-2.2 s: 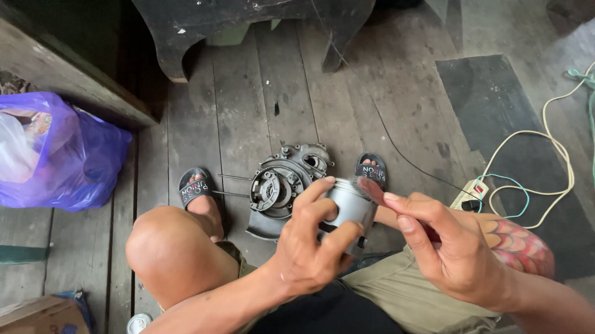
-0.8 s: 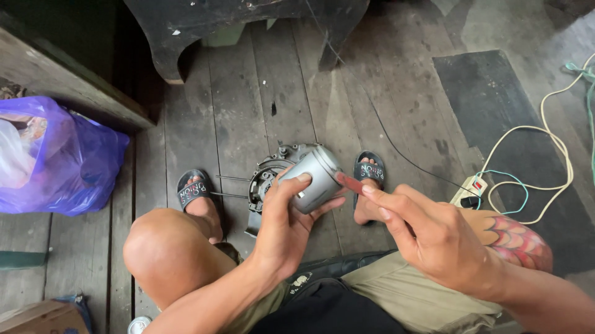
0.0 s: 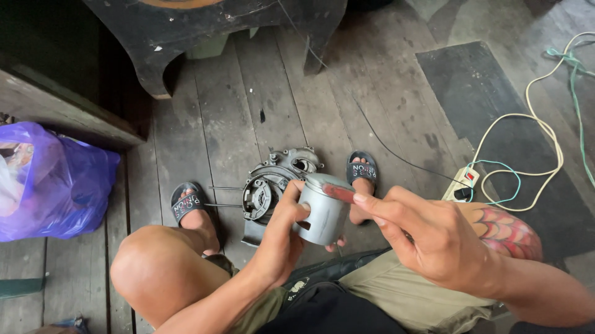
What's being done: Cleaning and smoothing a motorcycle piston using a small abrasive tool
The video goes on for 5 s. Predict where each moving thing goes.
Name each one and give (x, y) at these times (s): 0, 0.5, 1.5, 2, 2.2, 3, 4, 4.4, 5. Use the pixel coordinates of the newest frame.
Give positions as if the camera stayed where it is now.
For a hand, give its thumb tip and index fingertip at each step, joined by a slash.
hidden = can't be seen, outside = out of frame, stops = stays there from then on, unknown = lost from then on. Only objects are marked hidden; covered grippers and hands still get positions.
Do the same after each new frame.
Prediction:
silver motorcycle piston: (322, 210) (317, 204) (315, 221) (310, 223) (309, 214) (318, 218) (315, 206) stops
small red-handled brush: (348, 196) (345, 204) (361, 189) (357, 218) (328, 254) (347, 226) (347, 206) (338, 225) (348, 201)
left hand: (309, 213)/(320, 198) (328, 223)/(301, 183) (298, 233)/(304, 189) (294, 227)/(319, 184) (293, 216)/(317, 195) (304, 223)/(335, 189) (305, 209)/(331, 192) (305, 207)/(328, 193) (308, 208)/(330, 197)
right hand: (386, 212)/(359, 199) (383, 221)/(359, 207) (386, 206)/(370, 187) (382, 228)/(370, 220) (361, 266)/(340, 253) (384, 231)/(362, 219) (380, 210)/(360, 200) (373, 227)/(353, 220) (380, 209)/(363, 201)

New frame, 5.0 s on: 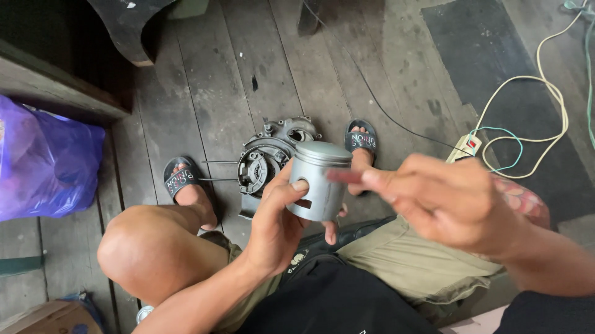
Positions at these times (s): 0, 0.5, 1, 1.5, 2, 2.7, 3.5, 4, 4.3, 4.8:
silver motorcycle piston: (318, 181) (316, 178) (315, 179) (327, 188) (328, 189) (329, 193) (321, 186) (331, 195) (312, 181) (313, 183)
small red-handled brush: (353, 177) (336, 207) (332, 219) (374, 167) (366, 169) (355, 182) (358, 166) (349, 170) (353, 178) (355, 171)
left hand: (308, 186)/(332, 172) (304, 184)/(326, 171) (308, 186)/(331, 172) (329, 210)/(324, 148) (338, 219)/(316, 156) (332, 214)/(323, 154) (324, 216)/(320, 153) (331, 223)/(330, 163) (318, 210)/(315, 149) (323, 210)/(320, 155)
right hand: (389, 185)/(370, 177) (373, 208)/(354, 201) (366, 225)/(348, 211) (406, 184)/(386, 165) (400, 184)/(380, 165) (396, 195)/(373, 178) (389, 181)/(367, 157) (384, 187)/(366, 176) (387, 197)/(367, 176) (388, 188)/(364, 167)

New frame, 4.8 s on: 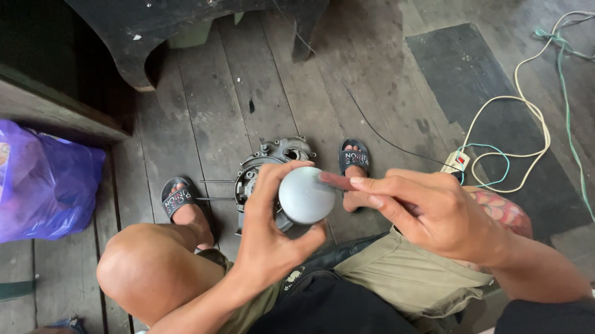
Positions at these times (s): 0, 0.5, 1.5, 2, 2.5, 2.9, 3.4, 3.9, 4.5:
silver motorcycle piston: (306, 196) (301, 191) (314, 195) (306, 198) (302, 209) (301, 197) (311, 219) (299, 198) (303, 197)
small red-handled brush: (344, 184) (337, 198) (349, 177) (358, 181) (355, 193) (346, 185) (384, 220) (356, 184) (330, 214)
left hand: (316, 221)/(311, 169) (312, 218)/(309, 164) (323, 220)/(307, 168) (313, 222)/(274, 155) (317, 230)/(270, 165) (311, 215)/(272, 169) (328, 239)/(266, 172) (314, 229)/(279, 166) (312, 225)/(289, 161)
right hand: (374, 198)/(352, 179) (371, 213)/(351, 199) (374, 193)/(353, 170) (387, 198)/(370, 177) (389, 204)/(369, 192) (381, 192)/(357, 179) (363, 232)/(364, 232) (388, 206)/(368, 186) (359, 213)/(338, 208)

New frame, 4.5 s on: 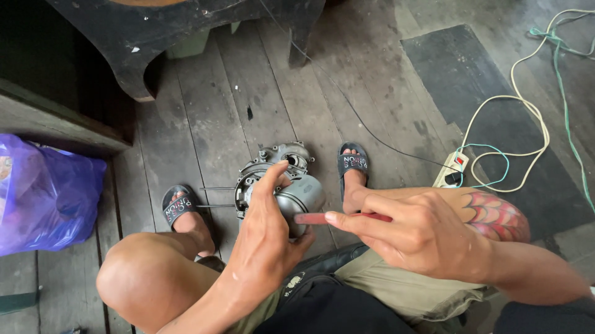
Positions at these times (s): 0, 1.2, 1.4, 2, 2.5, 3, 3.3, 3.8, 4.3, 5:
silver motorcycle piston: (297, 202) (285, 205) (285, 207) (291, 215) (298, 211) (298, 212) (300, 210) (284, 214) (296, 207) (297, 210)
small red-handled brush: (323, 219) (325, 196) (319, 228) (319, 244) (327, 217) (321, 197) (316, 196) (309, 233) (309, 228) (326, 195)
left hand: (308, 231)/(282, 168) (269, 204)/(290, 172) (266, 206)/(293, 168) (274, 212)/(303, 176) (280, 206)/(310, 173) (281, 212)/(311, 179) (282, 210)/(314, 177) (266, 211)/(296, 182) (276, 204)/(309, 174) (282, 209)/(308, 175)
right hand: (352, 218)/(331, 213) (365, 198)/(343, 196) (355, 225)/(332, 220) (362, 243)/(335, 236) (373, 219)/(342, 207) (361, 203)/(339, 193) (355, 202)/(337, 192) (347, 239)/(326, 225) (352, 201)/(335, 192) (368, 196)/(345, 190)

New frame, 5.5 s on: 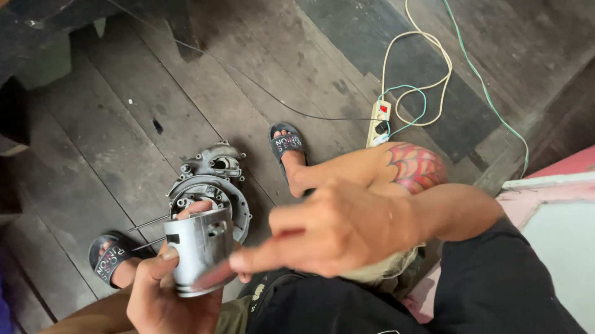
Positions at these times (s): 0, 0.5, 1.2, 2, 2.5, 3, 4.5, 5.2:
silver motorcycle piston: (200, 251) (198, 249) (199, 252) (198, 249) (198, 250) (197, 249) (200, 250) (215, 242)
small red-handled brush: (222, 272) (220, 278) (216, 221) (217, 240) (216, 236) (216, 253) (223, 257) (245, 212)
left hand: (174, 259)/(207, 224) (172, 255)/(200, 238) (174, 253)/(205, 215) (170, 251)/(204, 204) (170, 257)/(207, 204) (170, 252)/(204, 203) (175, 256)/(201, 203) (198, 249)/(216, 202)
right hand: (271, 251)/(237, 258) (272, 258)/(240, 265) (269, 207)/(235, 210) (269, 224)/(233, 231) (270, 215)/(234, 222) (267, 237)/(236, 240) (279, 237)/(242, 243) (284, 205)/(256, 207)

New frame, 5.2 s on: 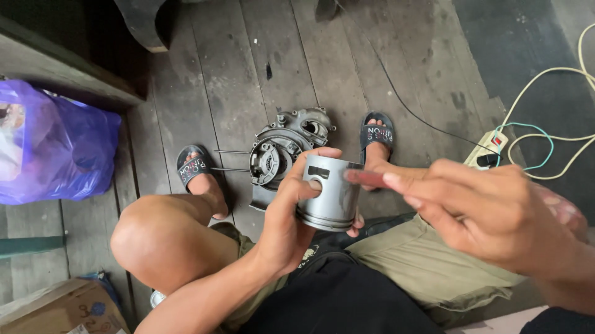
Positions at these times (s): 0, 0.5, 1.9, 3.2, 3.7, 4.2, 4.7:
silver motorcycle piston: (330, 193) (336, 183) (322, 169) (332, 171) (314, 175) (326, 184) (327, 180)
small red-handled brush: (374, 179) (382, 183) (369, 174) (379, 164) (380, 154) (373, 193) (362, 190)
left hand: (318, 192)/(341, 158) (339, 197)/(325, 141) (339, 185)/(311, 146) (332, 205)/(299, 136) (324, 203)/(272, 135) (311, 178)/(334, 146) (308, 173)/(331, 146)
right hand: (415, 190)/(392, 178) (419, 197)/(402, 178) (411, 188)/(385, 173) (420, 186)/(394, 166) (413, 181)/(393, 151) (415, 204)/(391, 189) (406, 206)/(379, 196)

